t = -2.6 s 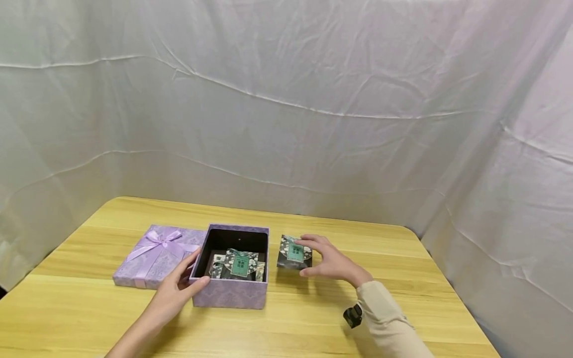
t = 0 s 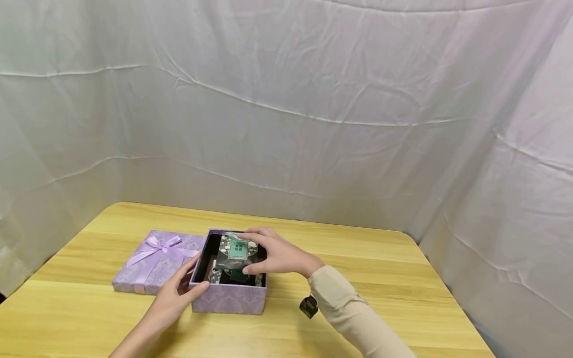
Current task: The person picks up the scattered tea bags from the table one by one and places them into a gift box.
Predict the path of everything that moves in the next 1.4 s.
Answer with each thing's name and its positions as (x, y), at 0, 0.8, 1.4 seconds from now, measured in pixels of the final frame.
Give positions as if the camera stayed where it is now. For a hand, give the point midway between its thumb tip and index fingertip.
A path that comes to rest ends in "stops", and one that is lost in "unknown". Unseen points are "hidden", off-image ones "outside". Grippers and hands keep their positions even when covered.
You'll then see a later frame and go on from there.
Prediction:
dark patterned tea packet with green label: (237, 251) (229, 256) (229, 264)
right hand: (242, 252) (233, 258) (232, 264)

